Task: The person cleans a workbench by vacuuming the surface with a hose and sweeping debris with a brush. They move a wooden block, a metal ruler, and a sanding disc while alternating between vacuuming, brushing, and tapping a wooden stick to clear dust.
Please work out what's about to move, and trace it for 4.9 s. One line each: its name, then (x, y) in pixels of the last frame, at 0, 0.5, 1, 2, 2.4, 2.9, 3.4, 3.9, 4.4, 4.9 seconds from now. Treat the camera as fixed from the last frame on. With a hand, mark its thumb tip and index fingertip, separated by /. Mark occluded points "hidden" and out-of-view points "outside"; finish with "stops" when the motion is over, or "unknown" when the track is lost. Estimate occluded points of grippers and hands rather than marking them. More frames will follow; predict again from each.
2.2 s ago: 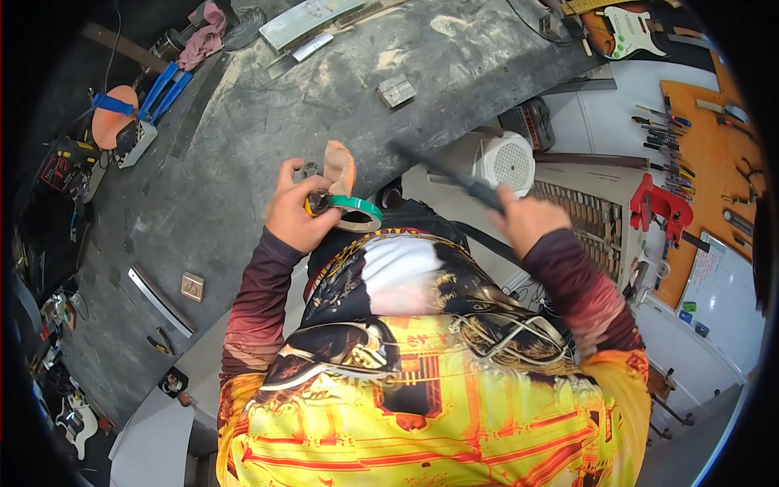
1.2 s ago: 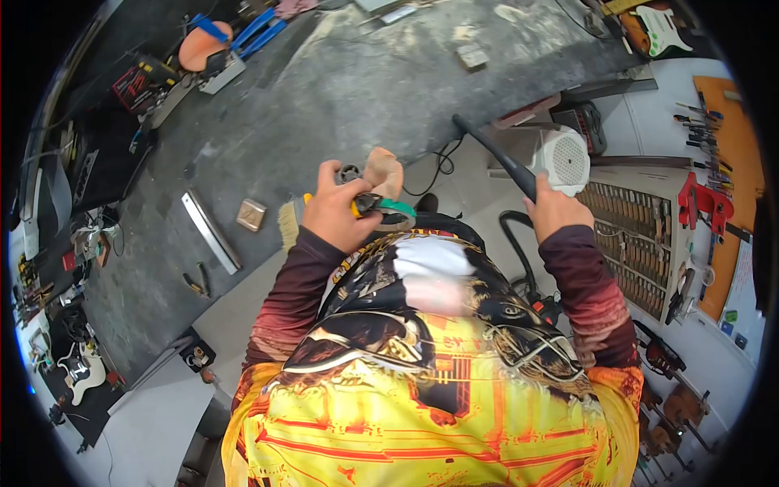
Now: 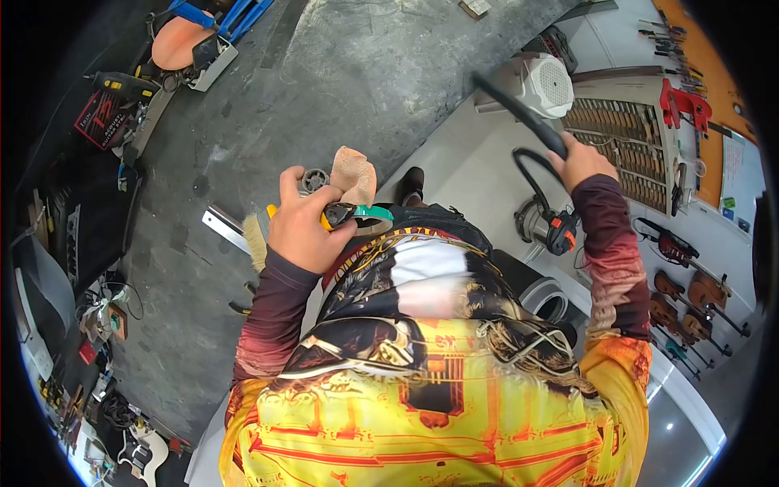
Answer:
black vacuum hose with crevice nozzle: (526, 117) (457, 127) (474, 137) (544, 4) (554, 31) (568, 21) (487, 60) (404, 136) (320, 212) (237, 294)
yellow-handled paintbrush: (263, 234) (257, 225) (244, 229) (364, 167) (328, 112) (310, 129) (398, 251) (328, 371) (259, 372) (211, 369)
orange sanding disc: (353, 175) (349, 163) (323, 160) (416, 78) (399, 47) (384, 48) (439, 148) (323, 308) (191, 379) (195, 396)
green tape roll: (370, 219) (365, 205) (346, 200) (446, 111) (426, 81) (413, 83) (464, 170) (367, 298) (229, 374) (225, 392)
small gray sanding drum: (314, 181) (310, 170) (284, 173) (400, 86) (373, 49) (351, 60) (415, 173) (318, 343) (191, 407) (194, 420)
small dusty gray block: (475, 7) (475, 7) (475, 7) (475, 7) (477, 50) (456, 47) stops
left hand: (340, 218)/(335, 196) (338, 206)/(331, 183) (320, 203)/(309, 181) (447, 98)/(437, 79) (419, 61)/(410, 43) (399, 71)/(387, 43) (470, 181)/(450, 167) (361, 333)/(337, 336) (213, 398)/(194, 398) (212, 410)/(197, 411)
right hand: (553, 152)/(567, 140) (503, 163)/(516, 133) (517, 168)/(529, 142) (580, 20)/(577, 7) (594, 46)/(592, 32) (613, 47)/(606, 28) (546, 89)/(524, 48) (474, 153)/(442, 108) (401, 246)/(371, 196) (290, 290)/(257, 264)

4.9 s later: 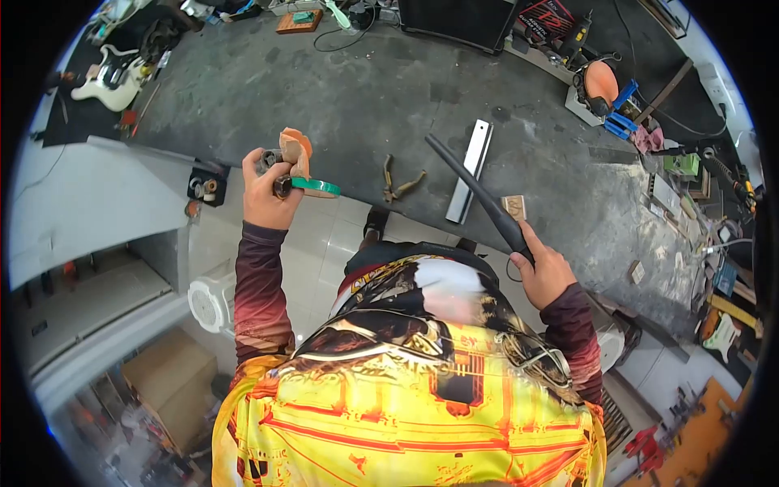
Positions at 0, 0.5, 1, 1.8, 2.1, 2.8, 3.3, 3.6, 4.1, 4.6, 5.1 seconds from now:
black vacuum hose with crevice nozzle: (482, 197) (411, 171) (477, 196) (486, 257) (165, 200) (110, 197) (78, 161) (82, 128) (102, 117) (164, 122) (172, 120)
yellow-handled paintbrush: (330, 161) (297, 111) (304, 117) (323, 133) (323, 133) (323, 133) (323, 133) (323, 133) (351, 129) (346, 126) (290, 134)
orange sanding disc: (296, 151) (365, 125) (402, 96) (403, 103) stops
green tape roll: (314, 187) (350, 145) (387, 127) (386, 135) stops
small gray sanding drum: (269, 159) (349, 111) (375, 87) (443, 87) stops
left hand: (298, 182)/(289, 161) (326, 135)/(328, 117) (373, 111)/(373, 96) (401, 288)/(436, 266) (323, 273)/(352, 258) (147, 212)/(149, 197) (90, 168)/(99, 162) (87, 144)/(99, 138) (103, 156)/(109, 146) (136, 159)/(143, 154) (142, 156)/(150, 149)
right hand: (518, 254)/(526, 218) (428, 239)/(443, 200) (485, 265)/(507, 233) (435, 324)/(474, 284) (219, 270)/(253, 227) (309, 317)/(331, 303) (236, 267)/(243, 252) (222, 211)/(234, 203) (365, 132)/(367, 153) (369, 120)/(368, 142) (290, 130)/(309, 127)

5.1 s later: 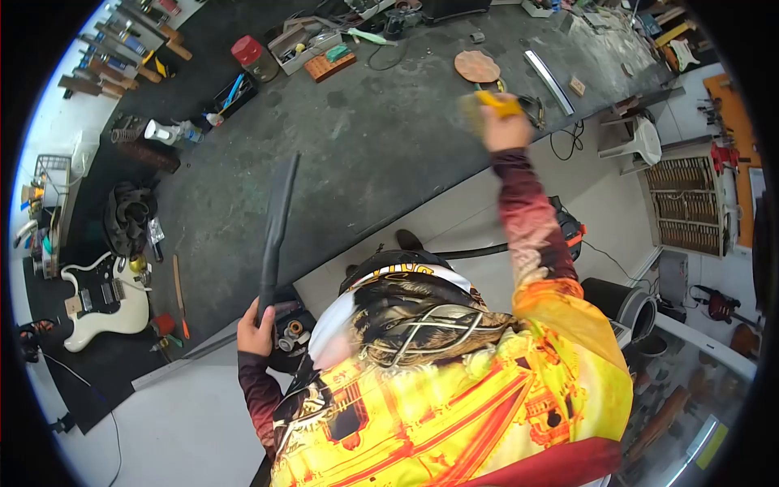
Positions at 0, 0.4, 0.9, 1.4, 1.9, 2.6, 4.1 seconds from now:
black vacuum hose with crevice nozzle: (275, 234) (275, 221) (278, 238) (256, 252) (255, 246) (263, 226) (259, 223)
yellow-handled paintbrush: (489, 106) (436, 129) (502, 121) (506, 122) (470, 124) (479, 95) (395, 52)
left hand: (270, 306)/(266, 294) (272, 295)/(266, 283) (279, 308)/(274, 300) (258, 315)/(254, 304) (255, 309)/(253, 302) (257, 293)/(253, 283) (263, 293)/(264, 287)
right hand: (484, 104)/(496, 93) (438, 132)/(435, 121) (497, 124)/(501, 115) (495, 118)/(501, 112) (467, 126)/(473, 116) (478, 102)/(482, 96) (391, 57)/(392, 49)

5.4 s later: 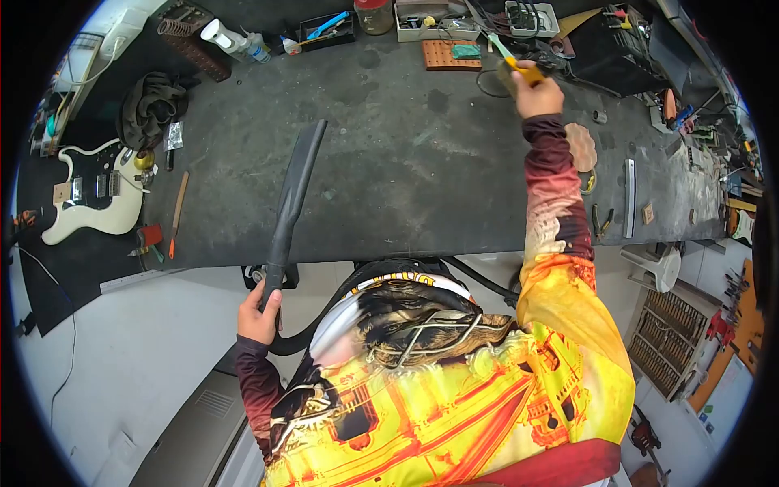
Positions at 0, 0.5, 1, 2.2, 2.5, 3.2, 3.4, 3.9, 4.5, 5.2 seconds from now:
yellow-handled paintbrush: (520, 72) (543, 77) (524, 64) (525, 72) (538, 74) (546, 72) (526, 93) (580, 95) (540, 76) (495, 84)
right hand: (515, 69)/(520, 60) (535, 76)/(540, 68) (520, 56)/(522, 48) (517, 72)/(522, 63) (533, 70)/(536, 62) (538, 70)/(542, 61) (520, 96)/(515, 82) (559, 85)/(552, 77) (552, 39)/(563, 52) (487, 78)/(491, 69)

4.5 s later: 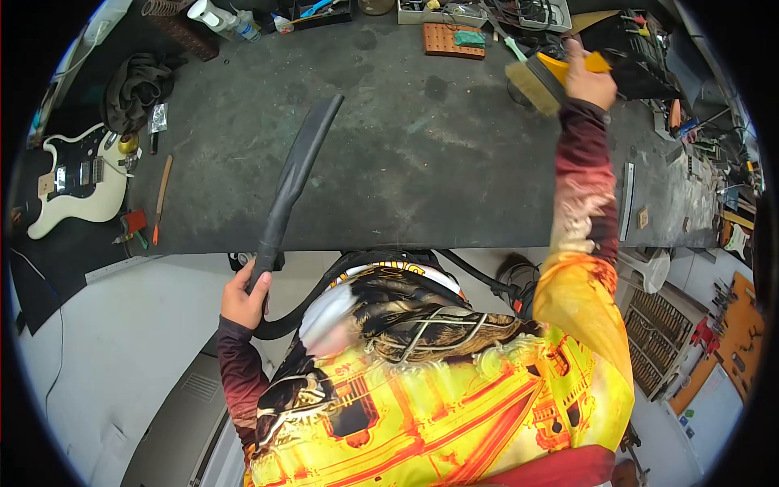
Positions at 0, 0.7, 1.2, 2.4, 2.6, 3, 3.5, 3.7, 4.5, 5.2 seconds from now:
black vacuum hose with crevice nozzle: (291, 183) (272, 197) (283, 201) (275, 198) (279, 190) (288, 207) (274, 207) (283, 209) (293, 240) (330, 247)
yellow-handled paintbrush: (551, 73) (503, 75) (512, 77) (585, 176) (532, 124) (570, 136) (570, 161) (473, 146) (431, 168) (510, 220)
left hand: (267, 271)/(264, 255) (258, 278)/(255, 261) (265, 278)/(262, 261) (252, 281)/(253, 265) (252, 276)/(252, 260) (260, 287)/(259, 270) (253, 289)/(253, 271) (258, 291)/(259, 272) (261, 307)/(257, 288) (295, 291)/(283, 272)
right hand: (570, 38)/(578, 52) (495, 69)/(499, 59) (505, 72)/(510, 70) (584, 162)/(590, 163) (529, 126)/(534, 122) (561, 126)/(565, 126) (558, 155)/(564, 148) (470, 157)/(472, 142) (429, 159)/(437, 149) (513, 209)/(520, 201)

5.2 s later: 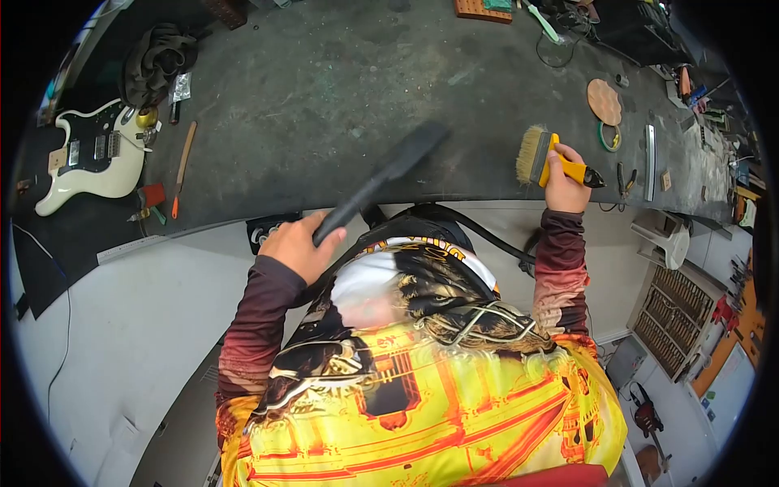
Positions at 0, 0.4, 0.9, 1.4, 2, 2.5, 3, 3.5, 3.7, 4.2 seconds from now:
black vacuum hose with crevice nozzle: (375, 183) (370, 121) (352, 165) (283, 183) (284, 172) (286, 153) (274, 168) (270, 180) (262, 182) (262, 203)
yellow-handled paintbrush: (550, 161) (548, 148) (533, 181) (493, 135) (539, 43) (442, 7) (382, 3) outside (330, 29) (289, 14)
left hand: (337, 229)/(322, 213) (342, 164)/(320, 159) (311, 239)/(297, 226) (260, 257)/(259, 243) (260, 247)/(257, 235) (265, 227)/(261, 220) (266, 250)/(264, 243) (271, 262)/(268, 256) (268, 266)/(267, 259) (273, 287)/(276, 282)
right hand: (553, 149)/(557, 143) (550, 137)/(553, 130) (528, 180)/(531, 171) (499, 122)/(500, 113) (530, 42)/(530, 35) (439, 12)/(435, 6) (392, 11)/(384, 6) outside (342, 32)/(335, 33) (299, 18)/(294, 18)

